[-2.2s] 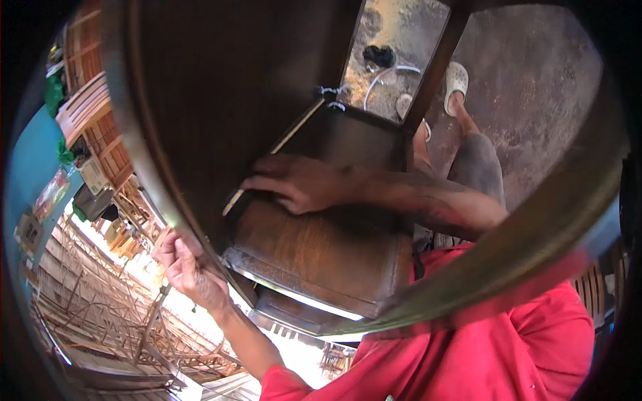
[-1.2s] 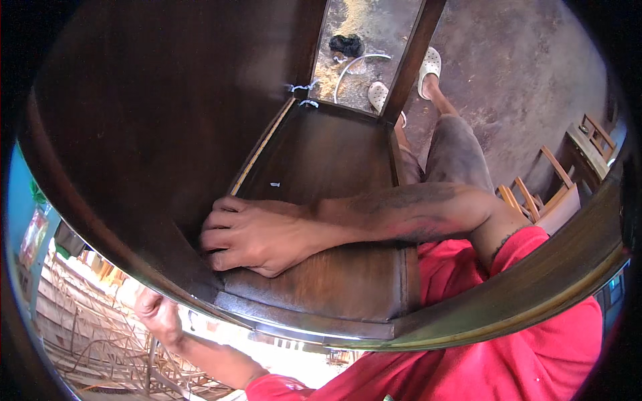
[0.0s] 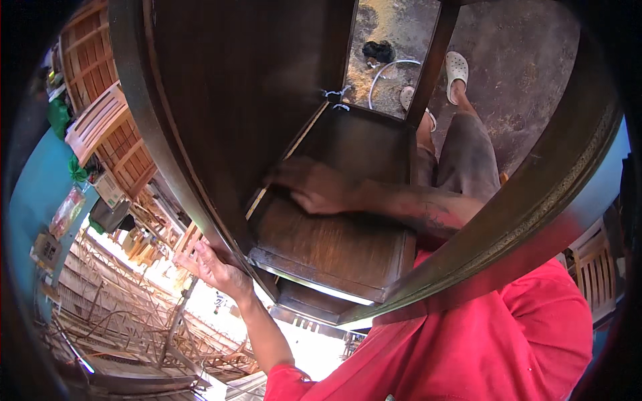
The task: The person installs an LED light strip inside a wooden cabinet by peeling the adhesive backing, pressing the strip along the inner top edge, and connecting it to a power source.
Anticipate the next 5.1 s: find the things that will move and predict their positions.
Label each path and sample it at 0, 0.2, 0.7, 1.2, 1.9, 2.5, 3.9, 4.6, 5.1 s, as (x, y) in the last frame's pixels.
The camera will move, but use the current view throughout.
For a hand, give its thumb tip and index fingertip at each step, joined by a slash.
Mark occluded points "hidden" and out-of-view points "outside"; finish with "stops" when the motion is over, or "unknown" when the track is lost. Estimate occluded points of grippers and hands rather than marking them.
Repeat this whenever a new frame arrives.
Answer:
left hand: (197, 248)/(207, 237) (200, 248)/(196, 234) (196, 248)/(212, 244) (198, 248)/(222, 251) (204, 250)/(225, 242) (200, 251)/(215, 235) (210, 234)/(229, 232) (210, 230)/(228, 236) (209, 232)/(229, 228)
right hand: (290, 201)/(268, 192) (287, 201)/(261, 193) (284, 214)/(257, 211) (342, 151)/(324, 142) (310, 179)/(293, 165) (337, 122)/(324, 112) (313, 157)/(316, 152) (294, 226)/(265, 214) (291, 219)/(261, 219)

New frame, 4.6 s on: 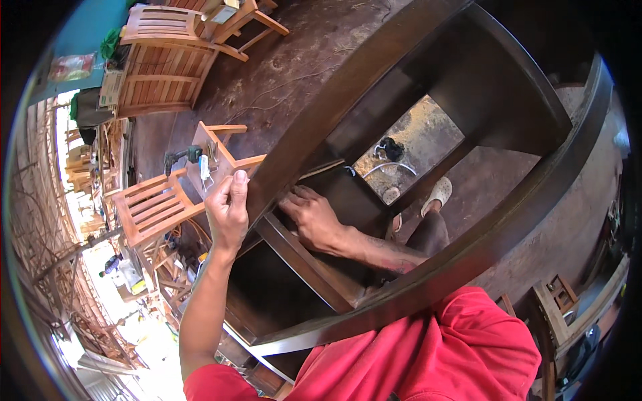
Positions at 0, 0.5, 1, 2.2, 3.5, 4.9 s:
left hand: (241, 174)/(243, 193) (241, 175)/(248, 188) (246, 164)/(242, 162) (440, 309)/(437, 305) (546, 122)/(537, 122) (599, 170)/(594, 163)
right hand: (293, 224)/(280, 199) (298, 215)/(278, 199) (353, 204)/(327, 184) (565, 219)/(581, 210) (607, 188)/(609, 183) unknown

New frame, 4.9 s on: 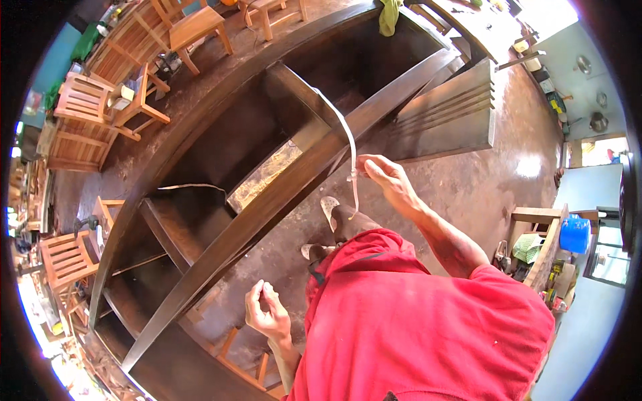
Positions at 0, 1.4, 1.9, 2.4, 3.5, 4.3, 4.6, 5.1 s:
yellow-white LED strip: (195, 185) (195, 185) (195, 185) (195, 185) (192, 177) (204, 166) (203, 172) (204, 174)
white LED strip with knotted wire: (349, 135) (332, 102) (365, 125) (365, 125) hidden hidden hidden hidden
left hand: (266, 286)/(260, 281) (322, 248)/(319, 246) (315, 293)/(310, 288) (264, 290)/(260, 285) (238, 243)/(237, 240) (257, 191)/(256, 186) (261, 193)/(263, 189) (253, 201)/(251, 200)
right hand: (368, 165)/(359, 161) (372, 154)/(361, 154) (406, 144)/(408, 124) (320, 285)/(305, 267) (230, 191)/(229, 189) (247, 177)/(242, 174) (247, 178)/(244, 176) (246, 186)/(242, 176)

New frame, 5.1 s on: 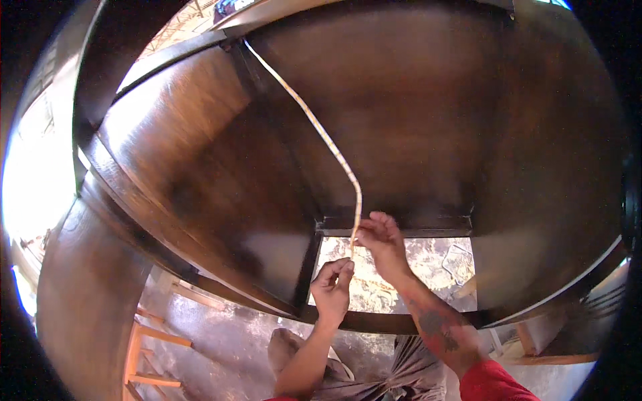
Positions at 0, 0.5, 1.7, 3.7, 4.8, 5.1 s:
yellow-white LED strip: (323, 133) (323, 147) (336, 177) hidden hidden (285, 217)
black cloth: (287, 288) (287, 288) (287, 288) (287, 288) (193, 321) (278, 374)
left hand: (350, 265)/(348, 261) (341, 279)/(342, 269) (341, 244)/(329, 232) (236, 298)/(233, 293) (245, 346)/(244, 340) (264, 366)/(260, 361)
right hand: (362, 234)/(369, 217) (343, 253)/(341, 259) (358, 234)/(363, 232) (438, 266)/(455, 250) (368, 285)/(379, 268) (367, 273)/(380, 254)

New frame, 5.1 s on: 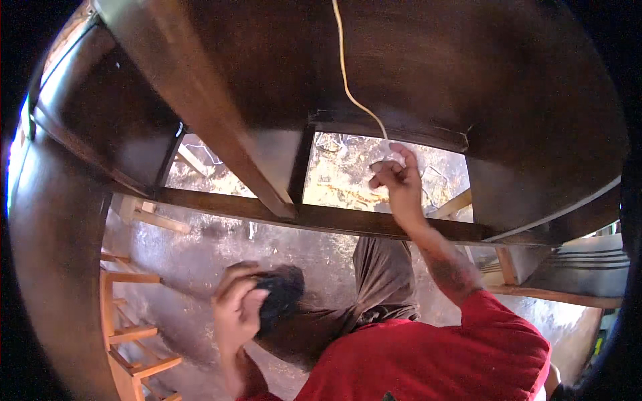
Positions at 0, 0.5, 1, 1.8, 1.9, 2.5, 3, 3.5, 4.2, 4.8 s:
yellow-white LED strip: (344, 65) (344, 65) (310, 38) (312, 39) (310, 42) (318, 51) (305, 45) (311, 40) (333, 6) outside
black cloth: (278, 297) (347, 161) (347, 112) (315, 115) (324, 107) (321, 118) (342, 129) outside (309, 102) (306, 82)
left hand: (264, 289)/(259, 283) (334, 140)/(340, 141) (330, 113)/(317, 107) (303, 151)/(301, 151) (303, 151)/(301, 150) (310, 151)/(305, 150) (302, 151)/(299, 148) (304, 157)/(300, 154) stops
right hand: (377, 168)/(389, 149) (353, 161)/(347, 147) (352, 113)/(350, 99) (322, 124)/(321, 120) (333, 110)/(328, 101) (325, 128)/(321, 114) (322, 111)/(323, 106) (317, 2)/outside (304, 111)/(305, 78) (315, 97)/(311, 75)

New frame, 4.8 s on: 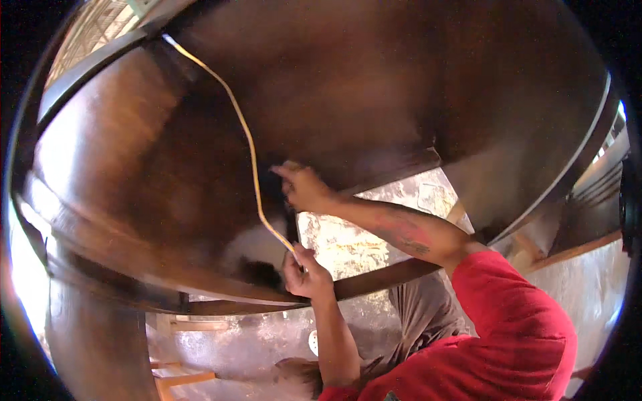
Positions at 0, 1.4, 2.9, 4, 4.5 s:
yellow-white LED strip: (247, 130) (259, 170) (269, 166) (263, 172) (255, 143)
black cloth: (273, 176) (281, 149) (298, 193) (297, 193) (319, 186)
left hand: (296, 248)/(293, 246) (309, 246)/(304, 243) (310, 241)/(303, 239) (311, 247)/(303, 246) (307, 251)/(304, 247)
right hand: (287, 185)/(275, 167) (282, 154)/(273, 140) (308, 195)/(299, 188) (309, 199)/(303, 194) (338, 194)/(330, 188)

